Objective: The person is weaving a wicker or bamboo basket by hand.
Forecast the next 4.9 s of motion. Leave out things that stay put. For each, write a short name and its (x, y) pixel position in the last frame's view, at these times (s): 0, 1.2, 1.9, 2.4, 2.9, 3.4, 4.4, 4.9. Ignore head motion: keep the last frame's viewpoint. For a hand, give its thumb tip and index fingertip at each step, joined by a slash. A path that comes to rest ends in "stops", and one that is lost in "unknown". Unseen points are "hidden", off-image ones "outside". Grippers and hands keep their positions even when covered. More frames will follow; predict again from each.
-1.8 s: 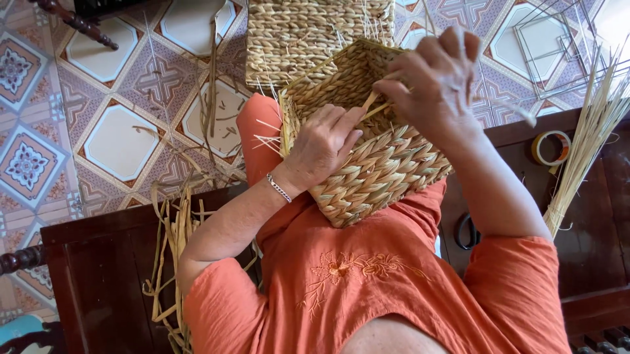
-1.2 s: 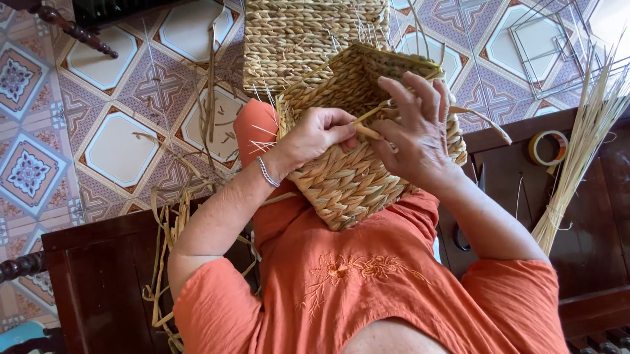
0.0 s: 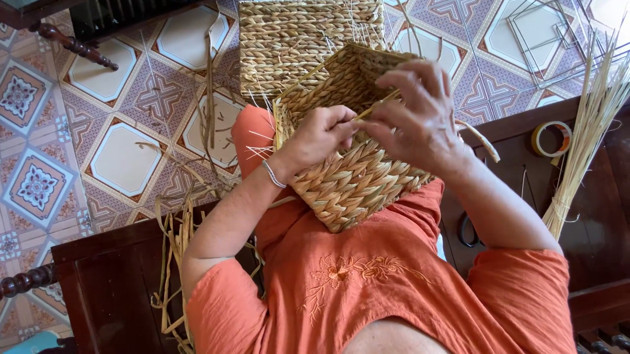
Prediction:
flat tan weaving strand: (366, 123) (375, 109) (374, 121) (370, 113) (406, 135) (336, 131) (405, 141) (379, 124)
left hand: (356, 123)/(355, 126) (359, 120)/(360, 106) (363, 123)/(359, 113) (366, 124)/(356, 113) (358, 121)/(363, 106) (353, 114)/(360, 128) (360, 120)/(363, 105) (359, 117)/(361, 109)
right hand: (365, 120)/(382, 112) (373, 81)/(384, 76) (377, 118)/(372, 108) (384, 106)/(380, 104) (374, 81)/(376, 70) (366, 141)/(382, 125) (368, 75)/(366, 66) (378, 131)/(383, 125)

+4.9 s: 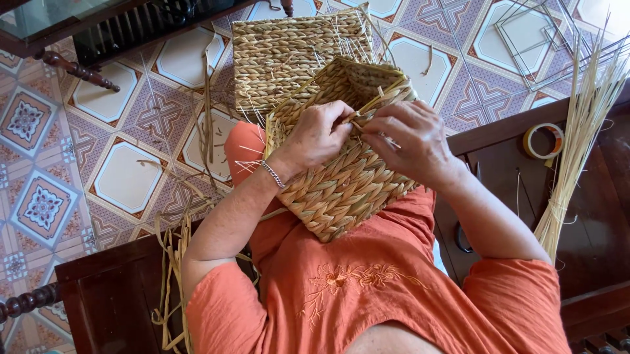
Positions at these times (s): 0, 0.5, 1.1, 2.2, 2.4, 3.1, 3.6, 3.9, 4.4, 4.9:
flat tan weaving strand: (366, 128) (327, 137) (363, 123) (376, 171) (376, 172) (375, 171) (378, 170) (378, 168) (384, 169) (384, 169)
left hand: (348, 122)/(350, 114) (337, 121)/(353, 104) (357, 121)/(354, 116) (348, 123)/(364, 118) (361, 122)/(367, 116) (371, 136)/(371, 134) (370, 128)/(373, 128) (372, 123)/(376, 116) (364, 119)/(366, 122) (368, 137)/(371, 119)
right hand: (365, 135)/(369, 129) (361, 139)/(348, 130) (372, 108)/(374, 100) (372, 157)/(377, 141) (372, 157)/(377, 140) (379, 155)/(381, 138) (377, 142)/(384, 130) (378, 136)/(382, 129) (376, 129)/(380, 119) (384, 127)/(388, 125)

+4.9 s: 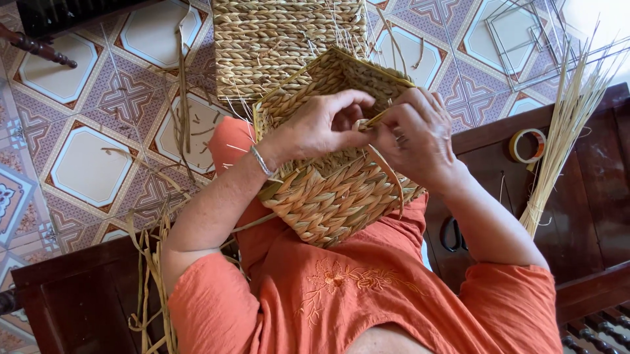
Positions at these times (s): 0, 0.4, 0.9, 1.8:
left hand: (370, 137)/(372, 117) (364, 136)/(363, 123) (361, 144)/(359, 123) (261, 177)/(260, 147)
right hand: (387, 126)/(392, 125) (373, 137)/(395, 133) (383, 126)/(405, 147) (447, 145)/(456, 127)

